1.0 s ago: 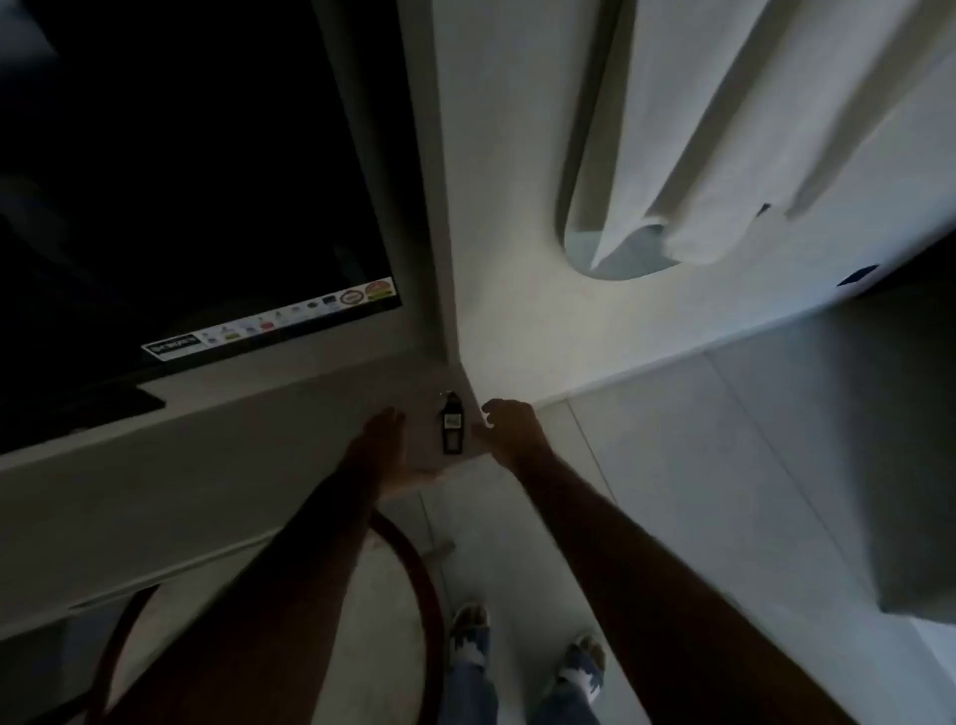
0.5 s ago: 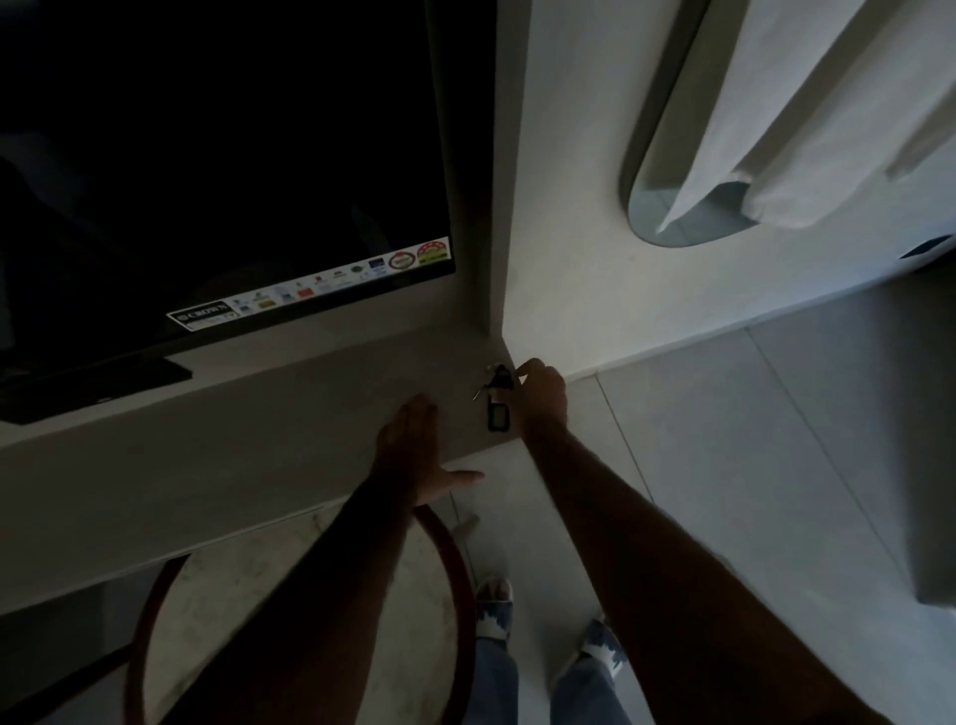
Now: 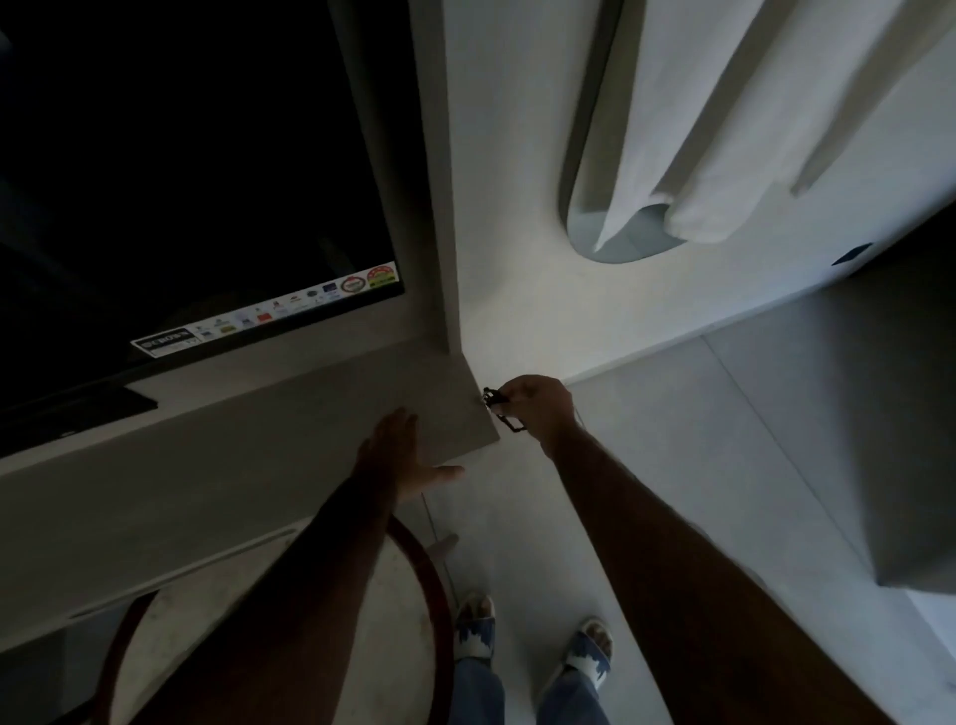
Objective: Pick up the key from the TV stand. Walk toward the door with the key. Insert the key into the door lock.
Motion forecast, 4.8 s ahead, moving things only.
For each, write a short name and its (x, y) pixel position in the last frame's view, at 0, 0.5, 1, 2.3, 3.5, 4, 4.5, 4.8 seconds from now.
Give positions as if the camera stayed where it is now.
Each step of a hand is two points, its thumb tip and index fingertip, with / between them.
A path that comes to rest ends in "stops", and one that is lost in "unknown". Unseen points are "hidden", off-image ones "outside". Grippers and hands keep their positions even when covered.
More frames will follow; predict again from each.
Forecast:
keys with black key tag: (503, 408) (689, 328) outside outside outside outside outside outside
left hand: (464, 469)/(409, 408) (628, 395)/(567, 307) outside outside outside outside outside outside
right hand: (494, 416)/(501, 401) (690, 340)/(700, 327) outside outside outside outside outside outside

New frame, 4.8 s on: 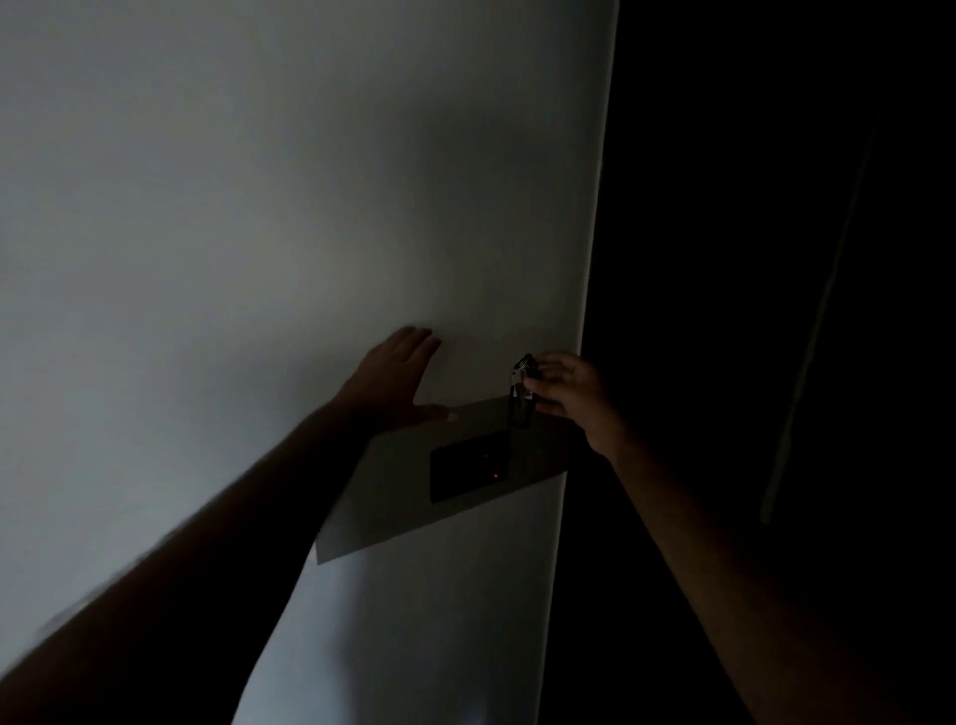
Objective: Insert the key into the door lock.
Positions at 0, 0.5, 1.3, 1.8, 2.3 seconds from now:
keys with black key tag: (523, 389) (512, 385) (486, 421) (480, 437) (482, 441)
left hand: (453, 413)/(433, 333) (489, 374)/(453, 309) (469, 387)/(428, 316) stops
right hand: (526, 385)/(531, 365) (518, 382)/(517, 366) (494, 427)/(491, 410) (488, 440)/(477, 412) (493, 438)/(483, 416)

